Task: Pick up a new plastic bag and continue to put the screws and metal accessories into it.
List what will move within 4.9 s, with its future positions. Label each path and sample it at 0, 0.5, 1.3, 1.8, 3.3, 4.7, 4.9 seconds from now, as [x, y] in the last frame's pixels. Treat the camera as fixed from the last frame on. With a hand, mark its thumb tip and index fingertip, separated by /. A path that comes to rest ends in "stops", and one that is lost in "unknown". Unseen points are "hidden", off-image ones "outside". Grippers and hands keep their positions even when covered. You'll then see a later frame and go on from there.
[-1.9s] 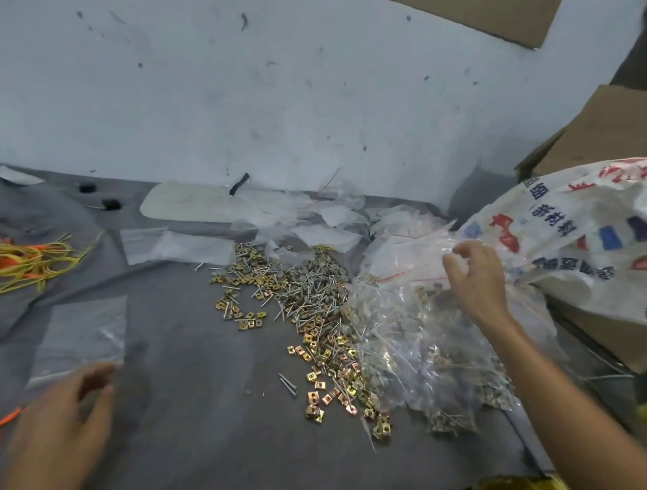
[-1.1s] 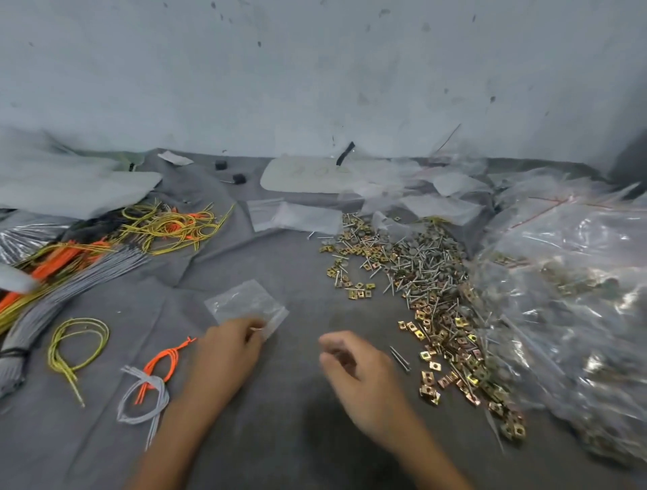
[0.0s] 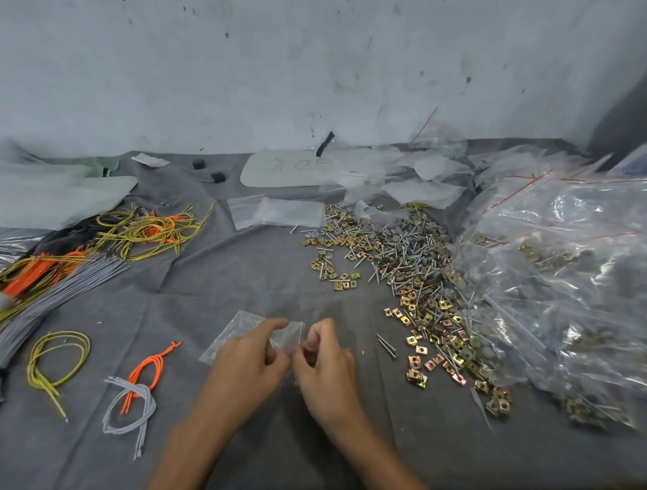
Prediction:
small clear zip bag: [248, 336] [267, 327] [270, 321] [279, 319] [267, 318] stops
left hand: [284, 351]/[293, 323] [294, 363]/[308, 324] [285, 344]/[294, 331] [305, 333]/[314, 328] [301, 346]/[315, 324] [298, 342]/[309, 323] [298, 343]/[309, 324]
right hand: [294, 349]/[311, 348] [293, 342]/[308, 338] [293, 351]/[304, 346] [380, 344]/[386, 338] [319, 347]/[307, 340] [370, 289]/[377, 288] [368, 299]/[375, 296]

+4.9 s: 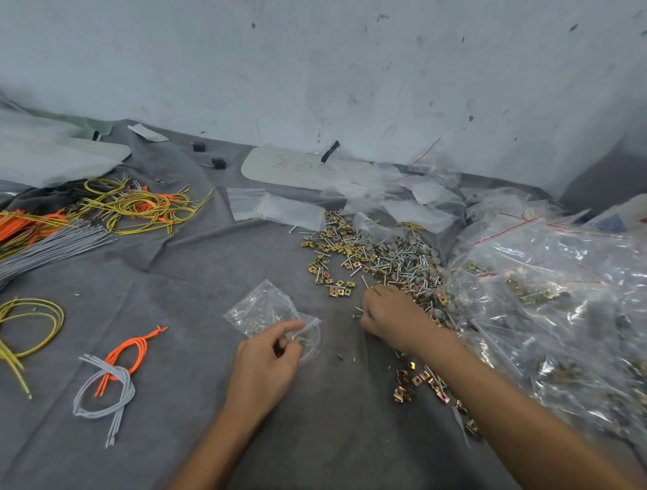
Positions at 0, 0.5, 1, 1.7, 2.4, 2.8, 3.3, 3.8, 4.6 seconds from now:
few silver screws: [359, 313] [327, 332] [312, 343] [316, 346] hidden hidden hidden hidden hidden
single silver screw: hidden [365, 319] [365, 319] [365, 319] [355, 317] [350, 317] hidden hidden hidden
bunch of brass clip nuts: [341, 289] [341, 289] [341, 289] [341, 289] [341, 289] [341, 289] [341, 289] [317, 268] [339, 316]
right hand: [362, 309]/[368, 307] [327, 324]/[318, 328] [320, 343]/[315, 333] [326, 352]/[325, 342] [331, 322]/[324, 320] [356, 311]/[355, 310] [297, 337]/[292, 330] [312, 267]/[325, 270] [336, 297]/[357, 310]

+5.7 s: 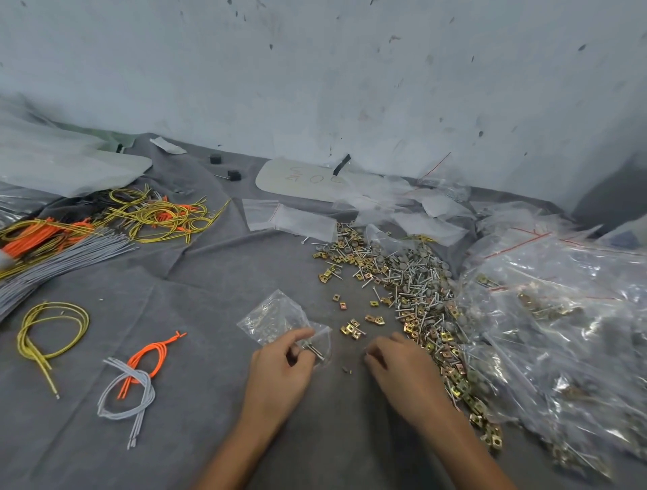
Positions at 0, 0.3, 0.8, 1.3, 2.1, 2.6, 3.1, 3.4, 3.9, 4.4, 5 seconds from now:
small clear zip bag: [282, 324] [282, 325] [283, 324] [283, 326] [282, 323] [273, 321] [270, 321] [269, 321] [277, 325] stops
pair of brass clip nuts: [340, 301] [340, 301] [340, 301] [340, 301] [340, 301] [340, 301] [340, 301] [340, 301] [340, 301] [336, 314] [326, 342]
right hand: [364, 350]/[367, 352] [361, 326]/[363, 329] [346, 329]/[347, 322] [346, 333]/[347, 325] [335, 345]/[336, 338] [321, 336]/[313, 333] [313, 342]/[299, 339] [317, 341]/[300, 335] [356, 305]/[348, 302] [343, 310]/[335, 310] [331, 346]/[335, 345]

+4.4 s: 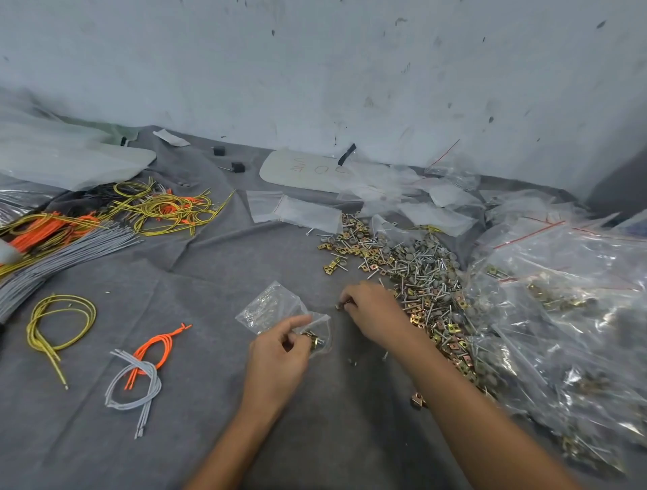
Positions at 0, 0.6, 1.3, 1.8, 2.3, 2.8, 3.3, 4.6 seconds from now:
pair of brass clip nuts: [342, 305] [331, 334] hidden hidden hidden hidden hidden hidden
right hand: [349, 301]/[341, 302] [336, 338]/[340, 336] [337, 334]/[335, 331] [356, 264]/[346, 263] [351, 259]/[352, 262] [338, 237]/[326, 234] [339, 238]/[325, 242] [352, 271]/[350, 262]

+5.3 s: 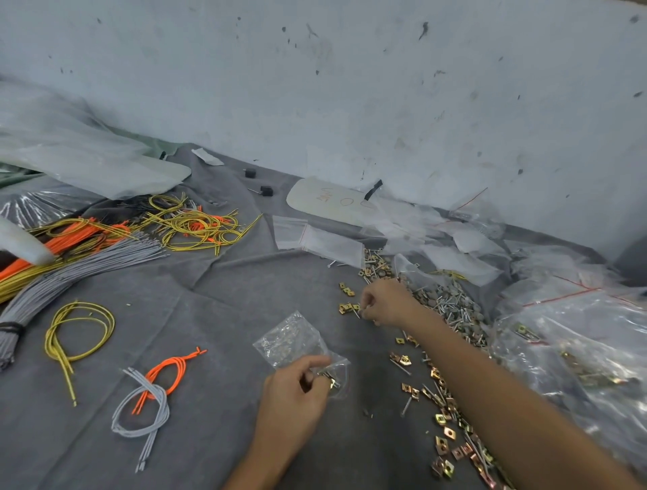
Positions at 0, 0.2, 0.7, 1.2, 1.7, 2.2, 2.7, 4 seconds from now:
small grey round caps: [367, 318] [368, 322] [345, 377] [344, 382] hidden hidden hidden hidden
right hand: [364, 314]/[366, 314] [369, 322]/[369, 322] [347, 383]/[349, 375] [346, 381]/[351, 384] [364, 396]/[357, 365] [340, 376]/[341, 369] [438, 303]/[427, 299] [423, 299]/[421, 301]

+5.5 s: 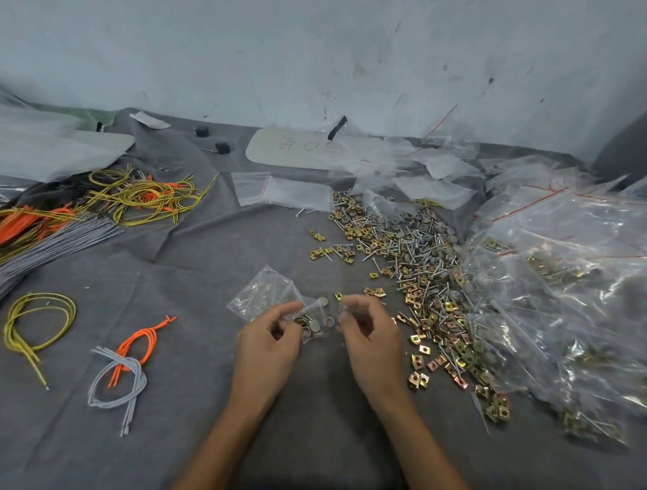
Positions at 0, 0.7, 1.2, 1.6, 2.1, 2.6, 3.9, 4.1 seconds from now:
small clear zip bag: [276, 300] [274, 301] [275, 301] [274, 302] [272, 304] [279, 303] [351, 323] [354, 345]
small grey round caps: [342, 317] [323, 317] hidden hidden hidden hidden hidden hidden
left hand: [291, 326]/[306, 307] [293, 327]/[307, 305] [290, 325]/[305, 305] [289, 327]/[303, 303] [315, 343]/[309, 311] [315, 355]/[303, 337] [328, 300]/[331, 290] [339, 308]/[346, 303]
right hand: [344, 314]/[340, 302] [324, 322]/[330, 312] [356, 314]/[347, 305] [328, 324]/[325, 315] [319, 324]/[328, 293] [327, 323]/[320, 301] [394, 255]/[380, 249] [368, 289]/[353, 270]

